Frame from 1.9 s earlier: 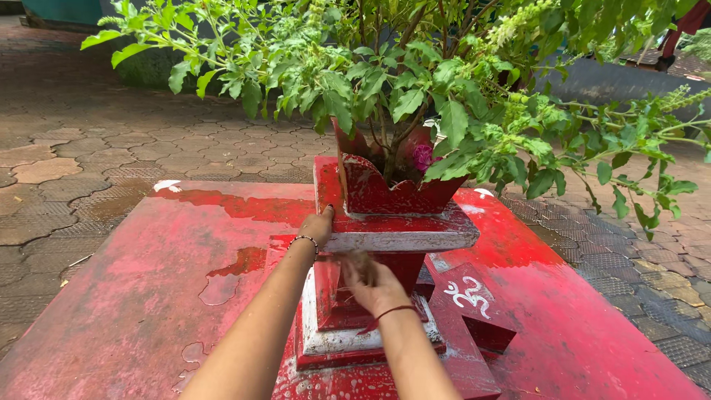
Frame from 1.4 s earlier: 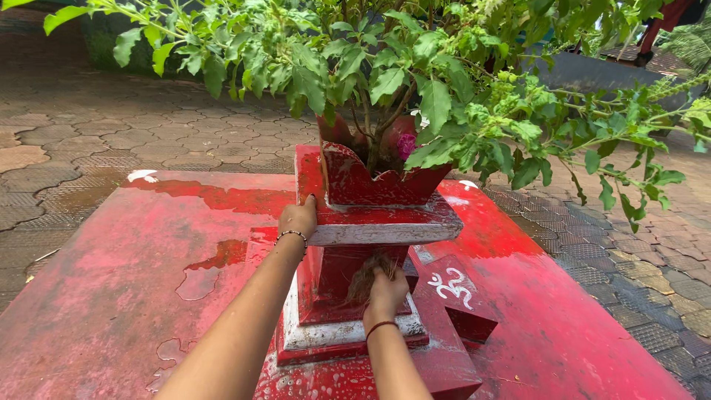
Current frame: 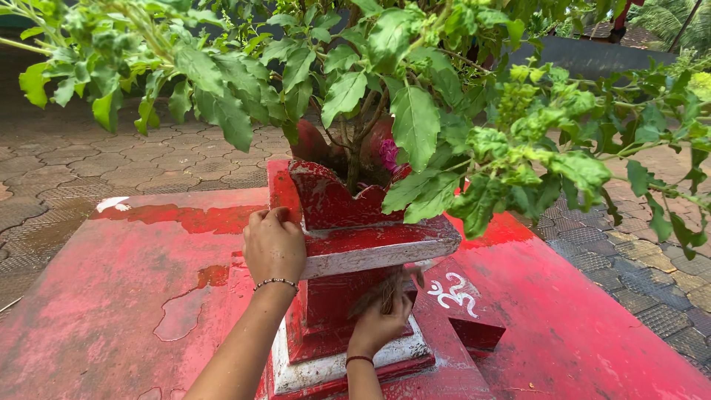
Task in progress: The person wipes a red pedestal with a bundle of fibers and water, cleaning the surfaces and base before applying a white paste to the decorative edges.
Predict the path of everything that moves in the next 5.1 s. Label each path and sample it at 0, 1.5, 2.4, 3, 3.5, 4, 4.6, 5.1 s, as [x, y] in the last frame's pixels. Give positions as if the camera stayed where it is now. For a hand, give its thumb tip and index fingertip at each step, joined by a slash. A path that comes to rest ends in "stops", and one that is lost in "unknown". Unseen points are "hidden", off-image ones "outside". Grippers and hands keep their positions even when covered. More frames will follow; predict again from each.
brown fiber scrubbing bundle: [389, 291] [383, 315] [382, 311] [384, 302] [382, 296] [375, 293] [326, 295] [321, 301]
right hand: [381, 299]/[397, 283] [382, 312]/[393, 305] [379, 310]/[392, 302] [381, 301]/[394, 290] [376, 298]/[390, 285] [364, 295]/[381, 284] [308, 293]/[334, 291] [299, 300]/[328, 296]

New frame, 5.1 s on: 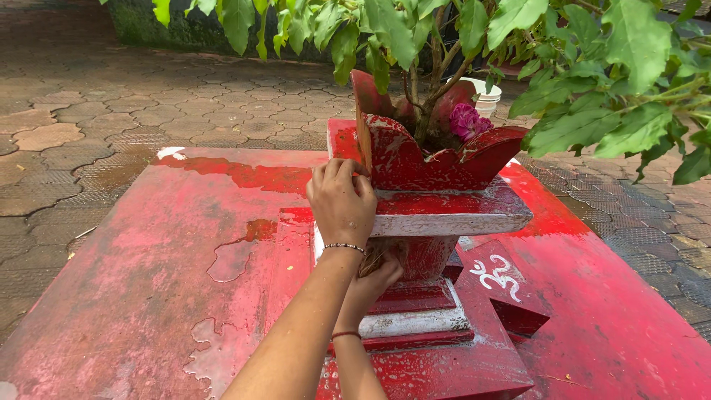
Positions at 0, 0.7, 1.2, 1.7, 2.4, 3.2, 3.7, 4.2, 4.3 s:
brown fiber scrubbing bundle: [373, 260] [373, 288] [369, 286] [362, 297] [419, 308] [359, 314] [406, 323] [376, 330] [390, 335]
right hand: [353, 256]/[380, 256] [354, 282]/[374, 282] [352, 285]/[375, 280] [351, 301]/[356, 293] [412, 333]/[410, 316] [355, 340]/[352, 319] [402, 342]/[405, 325] [374, 352]/[376, 335] [381, 350]/[388, 336]

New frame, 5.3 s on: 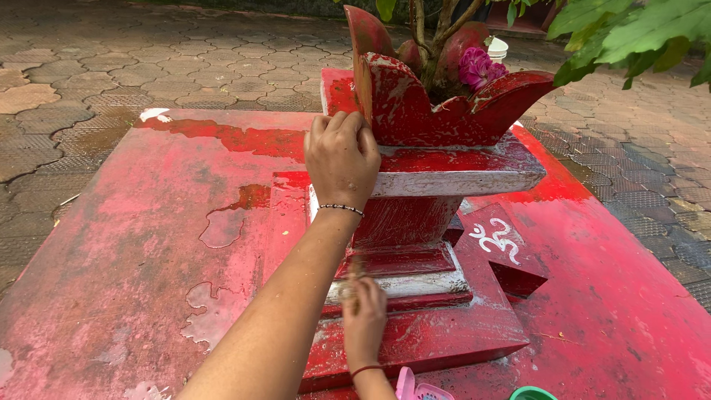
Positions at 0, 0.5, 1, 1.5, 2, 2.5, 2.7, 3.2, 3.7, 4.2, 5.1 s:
brown fiber scrubbing bundle: [353, 283] [448, 288] [404, 279] [341, 268] [382, 268] [450, 314] [447, 313] [408, 320] [328, 334] [412, 315] [485, 315]
right hand: [342, 297]/[350, 284] [436, 295]/[447, 286] [395, 292]/[402, 283] [337, 294]/[336, 270] [371, 281]/[374, 270] [453, 327]/[451, 315] [444, 323]/[446, 314] [411, 334]/[403, 318] [327, 357]/[324, 329] [417, 327]/[418, 314] [479, 329]/[483, 312]

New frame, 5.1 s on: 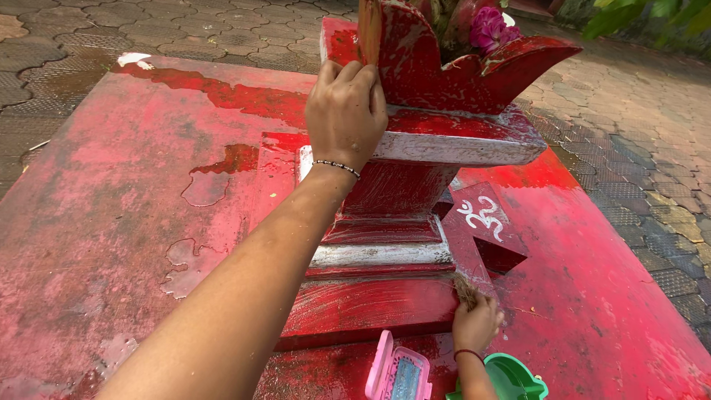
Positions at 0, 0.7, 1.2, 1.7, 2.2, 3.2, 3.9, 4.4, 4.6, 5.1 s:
brown fiber scrubbing bundle: [465, 291] [409, 282] [410, 283] [276, 314] [420, 292] [423, 321] [405, 368] outside [407, 394] [394, 377]
pink soap case with blue soap: [399, 372] [399, 372] [399, 372] [399, 372] [399, 372] [399, 372] [392, 392] [384, 391] [383, 385] [376, 377]
left hand: [373, 83]/[371, 78] [379, 88]/[377, 87] [383, 100]/[379, 76] [266, 221]/[229, 212] [261, 259]/[224, 263] [310, 316]/[257, 281] [376, 383]/[346, 369] outside outside [360, 396]/[354, 388]
right hand: [458, 304]/[464, 288] [403, 297]/[407, 283] [405, 296]/[415, 283] [283, 330]/[281, 317] [423, 311]/[428, 291] [440, 337]/[442, 330] [412, 363]/[406, 349] outside/[412, 396] outside/[412, 388] [406, 389]/[398, 366]

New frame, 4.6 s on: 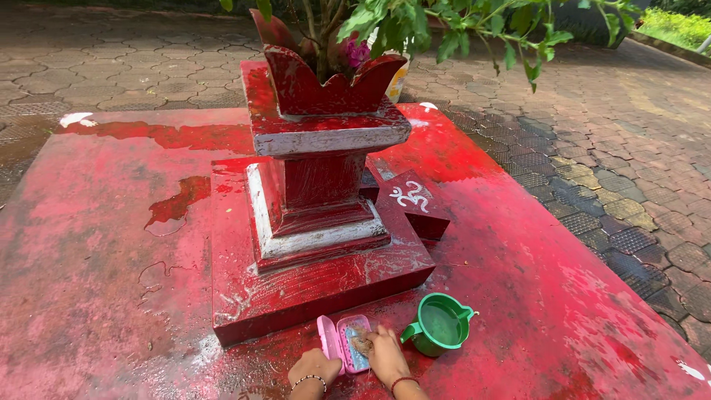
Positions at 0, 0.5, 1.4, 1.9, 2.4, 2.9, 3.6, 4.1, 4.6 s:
brown fiber scrubbing bundle: [362, 341] [350, 330] [364, 348] [371, 328] [374, 320] [391, 297] [404, 282] [407, 279] [400, 287]
pink soap case with blue soap: [345, 343] [342, 344] [338, 348] [355, 371] [358, 352] stops
left hand: [335, 361]/[320, 358] [326, 355]/[322, 351] [321, 354]/[315, 350] [343, 368]/[331, 366] [326, 339]/[310, 333] [329, 311]/[336, 282] [324, 301]/[335, 279] stops
right hand: [376, 352]/[365, 336] [360, 336]/[352, 322] [369, 343]/[356, 339] [376, 323]/[370, 323] [380, 315]/[373, 315] [399, 295]/[404, 287] [405, 282]/[414, 277] [408, 277]/[418, 273] [402, 282]/[408, 280]

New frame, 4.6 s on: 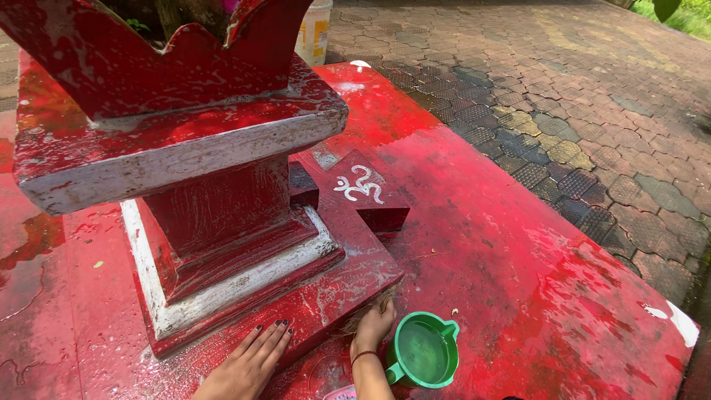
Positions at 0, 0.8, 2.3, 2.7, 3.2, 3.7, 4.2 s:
brown fiber scrubbing bundle: [378, 306] [355, 323] [304, 352] outside [337, 332] outside outside
left hand: [276, 368]/[284, 332] [270, 364]/[285, 328] outside/[179, 370] outside/[182, 356] outside/[170, 354] [153, 356]/[109, 333] [197, 367]/[103, 368]
right hand: [379, 301]/[386, 294] [353, 322]/[370, 310] [324, 336]/[317, 335] [255, 390]/[254, 384] [349, 328]/[346, 319] outside outside

